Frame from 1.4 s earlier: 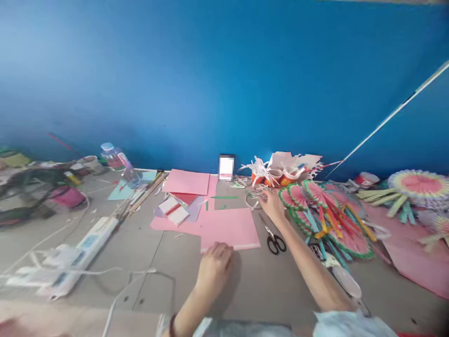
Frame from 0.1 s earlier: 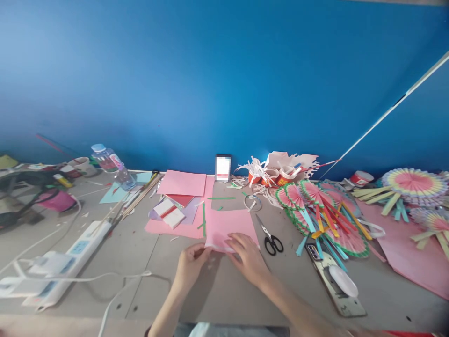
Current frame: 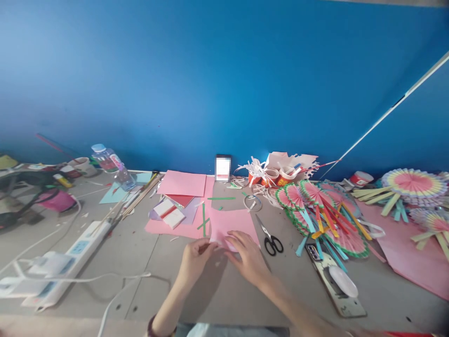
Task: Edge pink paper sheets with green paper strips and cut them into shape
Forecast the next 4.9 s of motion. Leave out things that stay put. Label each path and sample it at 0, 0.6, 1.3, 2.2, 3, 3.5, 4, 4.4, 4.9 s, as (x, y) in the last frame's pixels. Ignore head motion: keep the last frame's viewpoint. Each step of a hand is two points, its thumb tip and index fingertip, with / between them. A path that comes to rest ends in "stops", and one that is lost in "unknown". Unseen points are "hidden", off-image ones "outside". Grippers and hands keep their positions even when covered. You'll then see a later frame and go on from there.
pink paper sheet: (232, 230) (239, 208) (245, 201) (247, 212) (246, 213) (243, 210) (250, 212) (249, 216) (247, 216)
white tape backing strip: (222, 246) (241, 217) (242, 224) (266, 228) (264, 227) (252, 216) (307, 208) (324, 138) (253, 172)
left hand: (218, 243)/(218, 249) (236, 217)/(238, 222) (225, 220)/(228, 225) unknown
right hand: (229, 251)/(224, 240) (252, 223)/(243, 216) (265, 219)/(252, 209) (237, 227)/(230, 226) (238, 226)/(235, 228) (260, 212)/(261, 214) (335, 205)/(337, 208) (349, 160)/(342, 156) (255, 175)/(252, 176)

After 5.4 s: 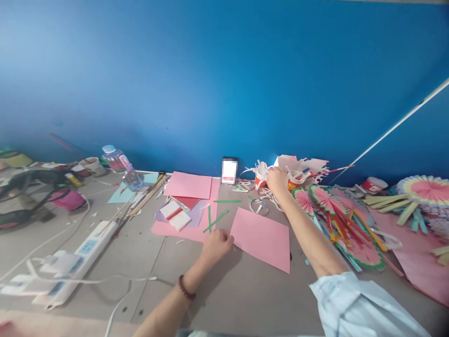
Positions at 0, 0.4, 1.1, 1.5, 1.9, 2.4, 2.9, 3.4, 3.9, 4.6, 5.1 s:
green paper strip: (227, 201) (227, 201) (224, 204) (225, 206) (235, 201) (255, 223) (259, 241) (241, 260) (235, 250) stops
left hand: (230, 237)/(229, 245) (215, 223)/(218, 221) (229, 232)/(237, 230) (230, 234)/(238, 231) (226, 236)/(237, 235) (244, 237)/(245, 237) (239, 245)/(241, 254) (228, 263)/(230, 269) (225, 262)/(229, 256) (223, 260)/(228, 255) (221, 259)/(226, 252)
right hand: (272, 173)/(268, 173) (261, 186)/(255, 181) (232, 203)/(231, 204) (233, 203)/(231, 204) (236, 200)/(234, 198) (247, 224)/(248, 222) (269, 230)/(271, 221) (246, 257)/(245, 262) (238, 245)/(237, 252) stops

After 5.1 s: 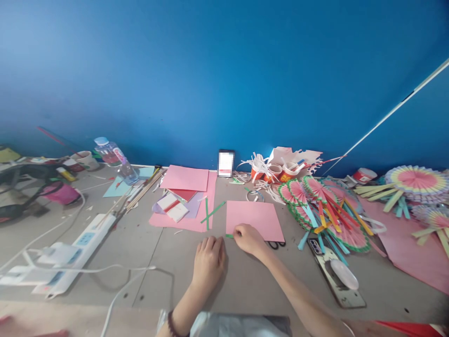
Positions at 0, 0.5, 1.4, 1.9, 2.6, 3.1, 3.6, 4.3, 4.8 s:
green paper strip: (231, 236) (232, 236) (231, 236) (233, 236) (236, 236) (240, 237) stops
left hand: (218, 247)/(223, 241) (222, 248)/(227, 237) (223, 248)/(227, 237) (224, 253)/(233, 239) stops
right hand: (236, 233)/(234, 240) (235, 233)/(234, 239) (236, 234)/(234, 238) (236, 233)/(234, 239) (240, 234)/(241, 239) (246, 234)/(248, 241) stops

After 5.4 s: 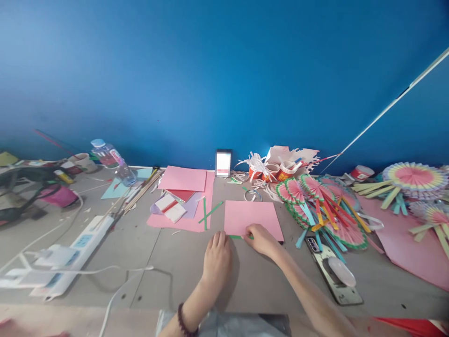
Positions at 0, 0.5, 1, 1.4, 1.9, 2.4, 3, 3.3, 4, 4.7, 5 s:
pink paper sheet: (252, 220) (252, 219) (251, 220) (251, 220) (249, 220) (237, 223) (239, 225) (238, 225) (237, 226) (233, 227) (231, 227)
green paper strip: (239, 237) (244, 238) (245, 238) (246, 238) (247, 240) (234, 245) (231, 246) (232, 246) (225, 250) stops
left hand: (223, 250)/(230, 239) (236, 254)/(243, 240) (235, 254)/(243, 238) (235, 254)/(243, 238) (235, 256)/(243, 239) (223, 262)/(230, 245) (226, 265)/(235, 244) (223, 266)/(231, 244) (202, 222)/(203, 220) (202, 213)/(204, 212) (198, 208)/(200, 206)
right hand: (245, 236)/(247, 240) (250, 234)/(253, 241) (256, 235)/(258, 241) (256, 235)/(257, 241) (256, 235)/(259, 239) (254, 236)/(249, 240) (244, 259)/(234, 244) (255, 258)/(245, 243) (254, 259)/(247, 244) (253, 261)/(247, 245) (256, 256)/(250, 242)

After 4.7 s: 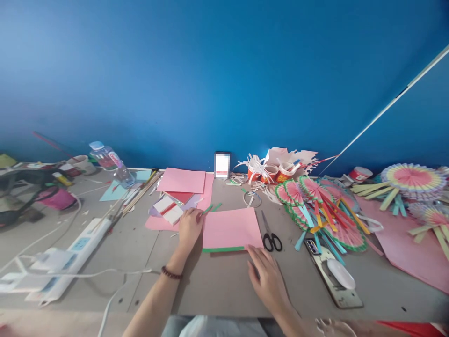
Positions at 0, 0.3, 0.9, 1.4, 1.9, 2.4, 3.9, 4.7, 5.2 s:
pink paper sheet: (232, 229) (230, 229) (221, 235) (221, 235) (221, 235) (221, 235) (214, 224) stops
green paper strip: (207, 211) (210, 211) (225, 231) (233, 238) (232, 237) (236, 234) (228, 238) stops
left hand: (200, 215)/(203, 214) (196, 211)/(198, 208) (227, 232)/(227, 228) (233, 241)/(234, 238) (234, 239)/(232, 235) (232, 235)/(234, 235) (227, 237)/(229, 237) (221, 239)/(225, 239) (220, 241)/(225, 241)
right hand: (252, 263)/(246, 247) (255, 258)/(248, 244) (245, 229)/(239, 219) (239, 236)/(238, 236) (243, 226)/(241, 227) (243, 228)/(240, 230) (233, 238)/(232, 236) (241, 236)/(238, 231) (240, 237)/(239, 233)

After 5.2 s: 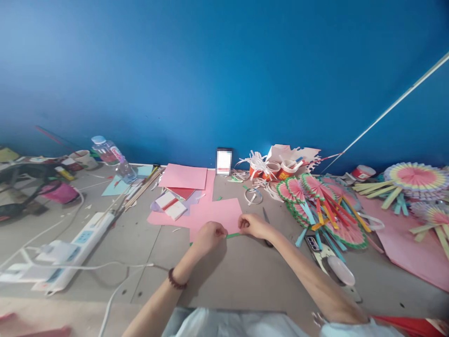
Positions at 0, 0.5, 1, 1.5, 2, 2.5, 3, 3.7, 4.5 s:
left hand: (221, 236)/(226, 236) (224, 236)/(225, 238) (221, 238)/(226, 236) (221, 237)/(226, 235) (219, 237)/(223, 235) (218, 237)/(223, 236) (223, 238)/(229, 240) (230, 248)/(235, 244) (234, 252)/(238, 237)

